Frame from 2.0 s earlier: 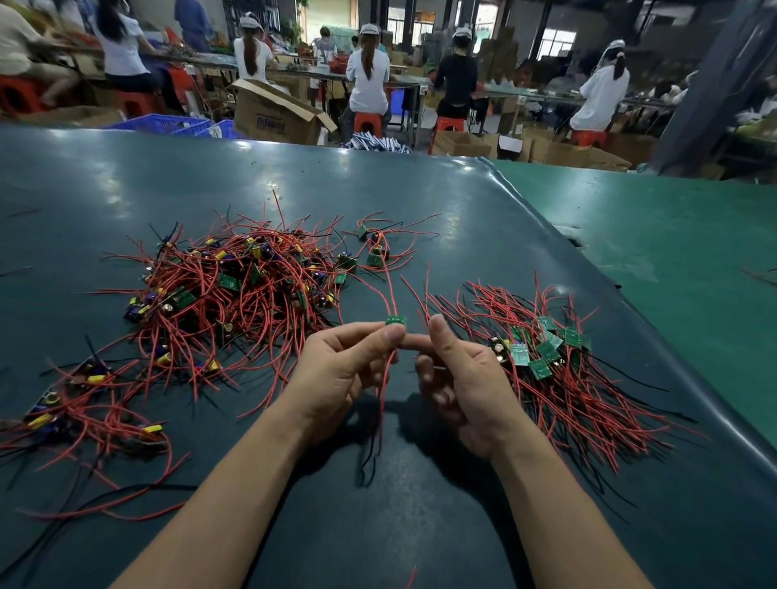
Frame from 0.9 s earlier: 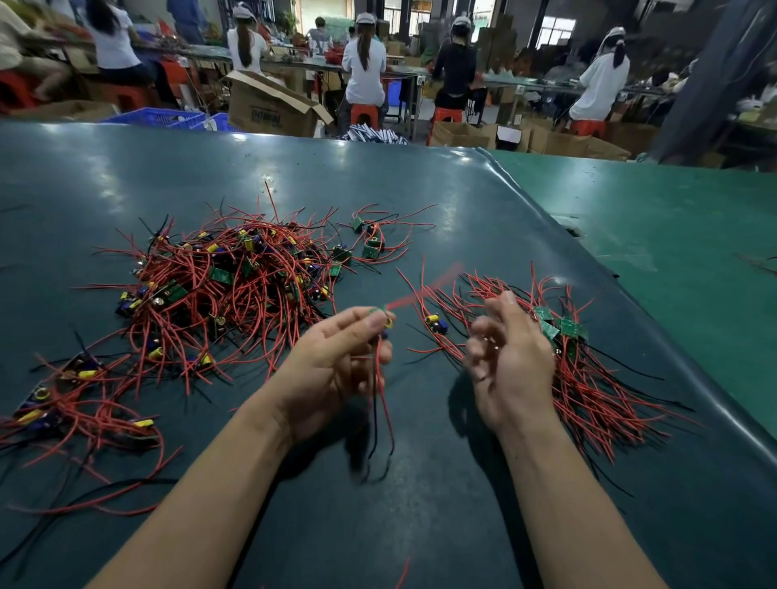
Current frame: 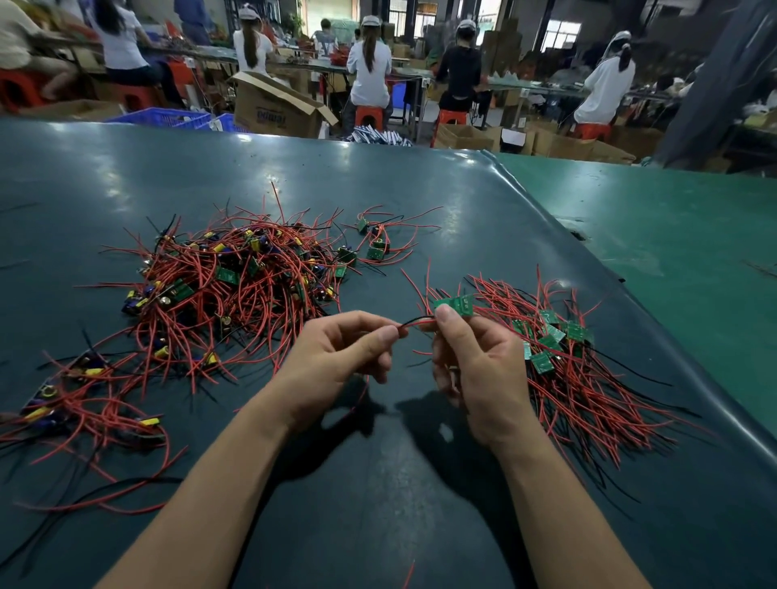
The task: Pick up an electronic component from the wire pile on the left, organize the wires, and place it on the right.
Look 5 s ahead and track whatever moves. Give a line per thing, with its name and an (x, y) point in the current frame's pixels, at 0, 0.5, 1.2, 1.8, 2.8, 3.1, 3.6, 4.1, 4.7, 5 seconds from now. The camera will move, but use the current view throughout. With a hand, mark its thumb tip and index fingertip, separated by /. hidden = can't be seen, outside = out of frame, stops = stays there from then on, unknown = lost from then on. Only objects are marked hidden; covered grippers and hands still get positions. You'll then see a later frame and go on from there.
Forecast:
small green circuit board with red and black wires: (453, 307) (592, 367) stops
small green circuit board with red and black wires: hidden hidden hidden hidden (321, 285) (432, 353) (425, 340) (402, 335) (386, 338) (387, 341)
left hand: (396, 336)/(403, 338) (299, 307)/(294, 299) (254, 289)/(254, 300) (361, 315)/(349, 354) (321, 283)/(309, 257) (423, 357)/(431, 348) (421, 369)/(424, 340) (401, 347)/(403, 330) (395, 343)/(383, 314) (387, 343)/(384, 314)
right hand: (438, 309)/(432, 334) (507, 313)/(489, 320) (430, 318)/(410, 346) (408, 326)/(396, 359) (405, 322)/(394, 354) (417, 319)/(395, 338) (432, 323)/(438, 298) (411, 340)/(403, 309) (377, 380)/(382, 308) (370, 375)/(375, 323)

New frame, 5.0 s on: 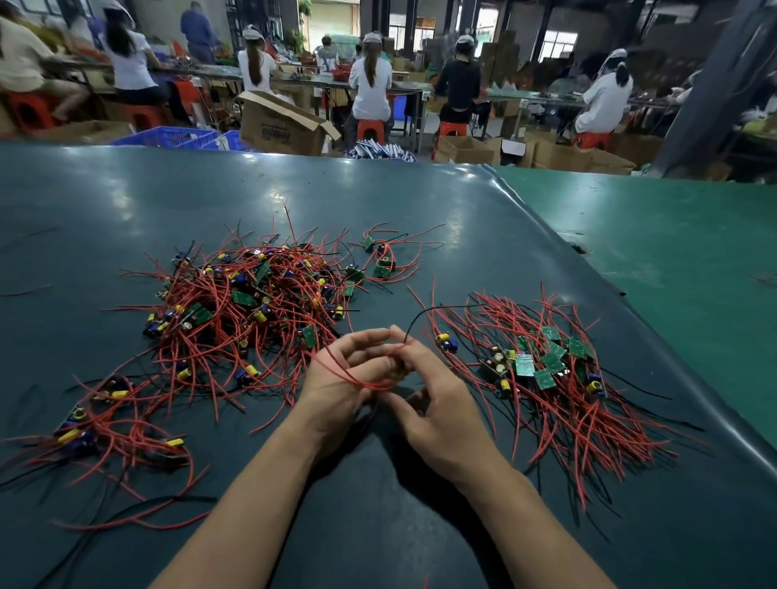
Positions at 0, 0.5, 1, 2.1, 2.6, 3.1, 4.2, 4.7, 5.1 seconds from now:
small green circuit board with red and black wires: (396, 362) (407, 359) (402, 341) (396, 343) (357, 335) (374, 340) (382, 341) (402, 352) (391, 349)
left hand: (396, 364)/(392, 335) (402, 364)/(410, 347) (377, 338)/(372, 336) (408, 352)/(405, 334) (365, 334)/(361, 319) (368, 344)/(368, 317) (383, 350)/(385, 327) (415, 354)/(401, 333) (402, 348)/(388, 332)
right hand: (380, 394)/(384, 344) (414, 360)/(403, 342) (434, 341)/(426, 344) (466, 322)/(450, 334) (530, 326)/(516, 331) (378, 366)/(380, 336) (420, 341)/(407, 337) (433, 331)/(419, 321) (458, 319)/(446, 327)

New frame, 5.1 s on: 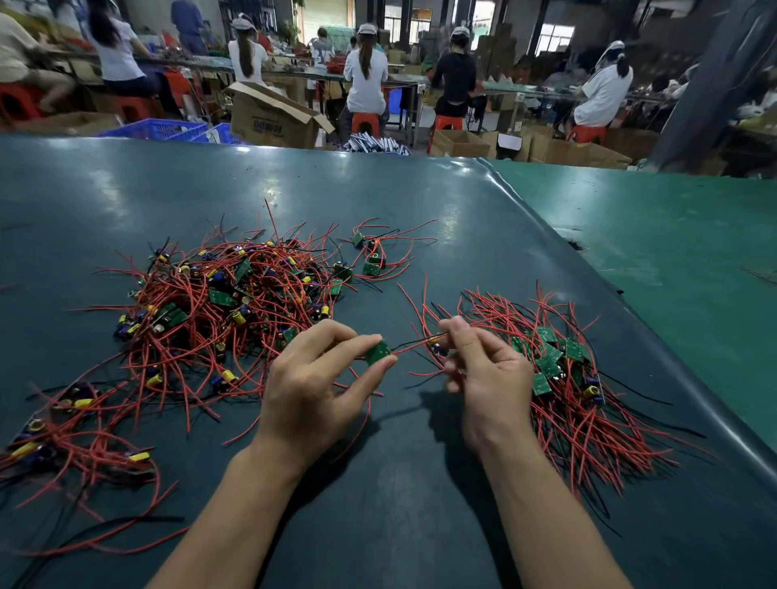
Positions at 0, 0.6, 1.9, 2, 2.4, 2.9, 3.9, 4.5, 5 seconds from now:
small green circuit board with red and black wires: (376, 353) (397, 367) (406, 361) (464, 338) (520, 350) stops
small green circuit board with red and black wires: (288, 338) (288, 338) (288, 338) (288, 338) (288, 338) (288, 338) (277, 354) (376, 366) (372, 352)
left hand: (387, 352)/(373, 335) (412, 411)/(382, 339) (335, 328)/(346, 328) (299, 317)/(304, 303) (276, 353)/(270, 347) (262, 356)/(264, 344) (282, 349)/(276, 339) (375, 367)/(381, 343) (365, 354)/(366, 336)
right hand: (448, 321)/(435, 330) (473, 318)/(474, 322) (414, 342)/(403, 375) (484, 317)/(458, 350) (504, 326)/(454, 338) (456, 341)/(430, 358) (449, 341)/(426, 368) (410, 355)/(387, 350) (400, 383)/(387, 355)

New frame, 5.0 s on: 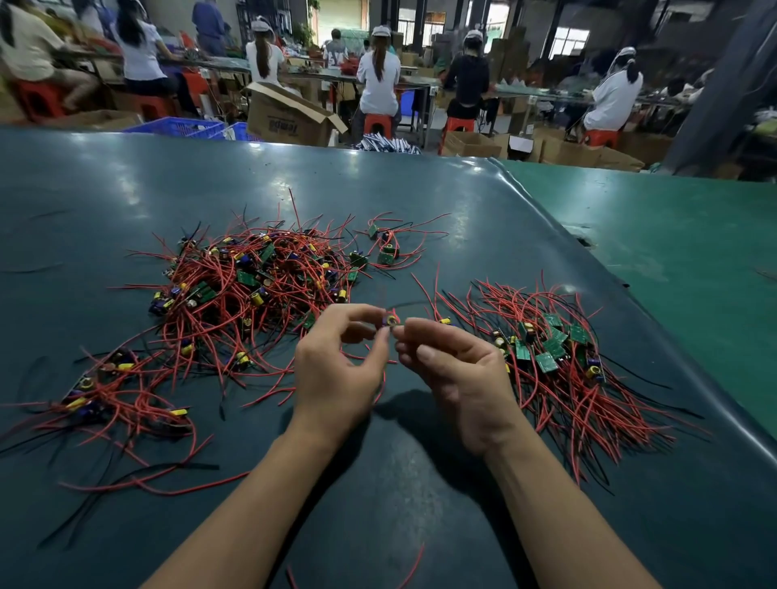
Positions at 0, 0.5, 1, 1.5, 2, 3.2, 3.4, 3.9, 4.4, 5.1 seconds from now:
small green circuit board with red and black wires: (391, 321) (413, 338) (414, 336) (417, 344) (410, 342) (414, 353) (411, 351) (396, 329) (412, 349) (413, 357)
left hand: (382, 328)/(384, 310) (412, 354)/(406, 341) (408, 350)/(402, 331) (415, 356)/(416, 347) (407, 349)/(411, 340) (414, 362)/(418, 353) (409, 360)/(416, 352) (398, 340)/(398, 325) (414, 362)/(418, 346) (416, 368)/(418, 355)
right hand: (415, 352)/(403, 327) (414, 336)/(409, 326) (427, 324)/(426, 328) (437, 322)/(437, 324) (423, 330)/(412, 331) (491, 326)/(491, 303) (503, 320)/(494, 314) (444, 317)/(442, 316) (428, 329)/(415, 339) (454, 319)/(453, 339)

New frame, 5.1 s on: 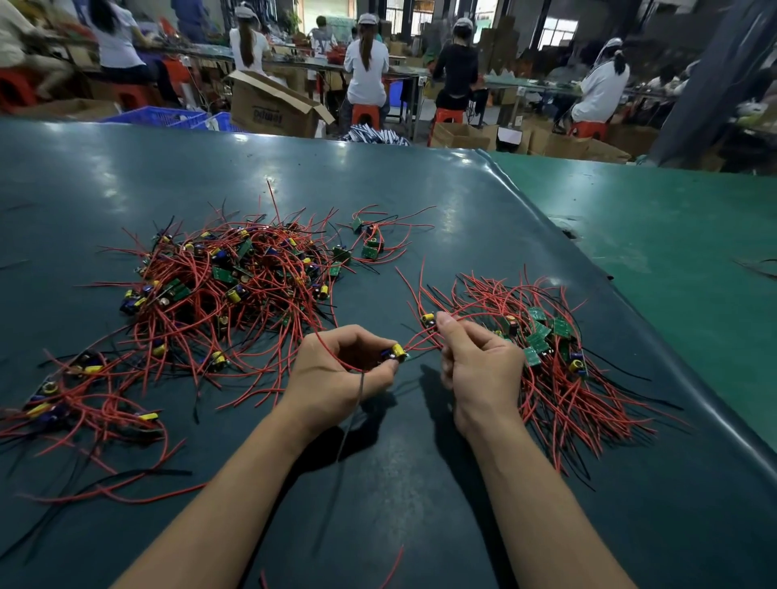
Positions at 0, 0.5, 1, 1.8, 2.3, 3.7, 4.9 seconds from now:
small green circuit board with red and black wires: (393, 353) (363, 312) (358, 303) (384, 362) (377, 364) (392, 364) (378, 363)
left hand: (397, 365)/(398, 352) (366, 327)/(367, 308) (346, 315)/(355, 303) (383, 348)/(394, 368) (385, 340)/(394, 364) (389, 345)/(393, 347) (394, 356)/(398, 347)
right hand: (436, 314)/(435, 335) (487, 306)/(485, 312) (425, 364)/(416, 343) (390, 342)/(375, 341) (400, 335)/(380, 326) (395, 338)/(397, 340) (395, 335)/(387, 350)

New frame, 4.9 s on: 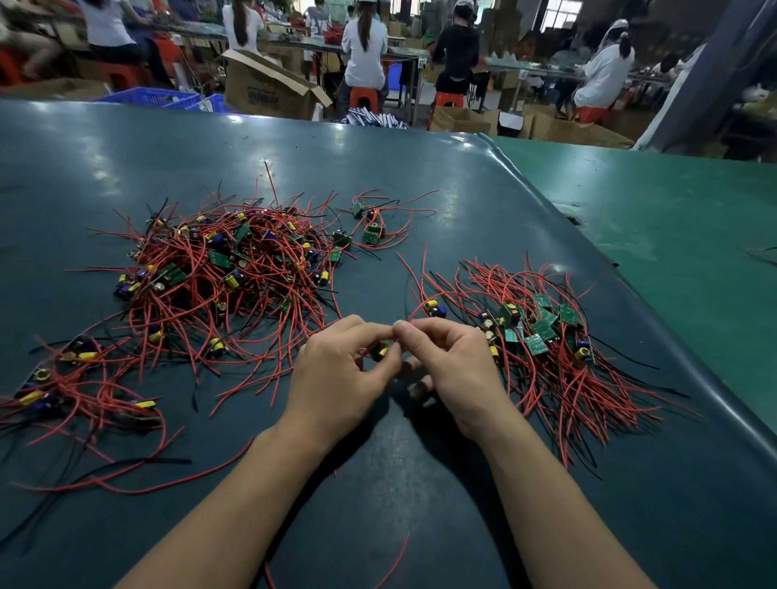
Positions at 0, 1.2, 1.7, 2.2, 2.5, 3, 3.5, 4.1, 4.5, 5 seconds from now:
small green circuit board with red and black wires: (381, 351) (393, 354) (394, 365) (378, 359) (381, 343) (432, 306) (543, 286) (543, 286) (548, 305) (557, 303)
left hand: (399, 343)/(402, 334) (395, 334)/(410, 353) (401, 343)/(407, 364) (396, 336)/(400, 358) (389, 314)/(406, 334) (378, 316)/(388, 321) (307, 299)/(305, 299) (296, 312)/(282, 305) (299, 316)/(285, 309) (268, 273)/(260, 254)
right hand: (399, 322)/(391, 337) (430, 308)/(432, 303) (415, 313)/(413, 315) (470, 288)/(451, 300) (371, 346)/(369, 375) (434, 296)/(424, 341) (477, 298)/(474, 293) (529, 304)/(557, 304) (522, 313)/(556, 293) (446, 314)/(446, 291)

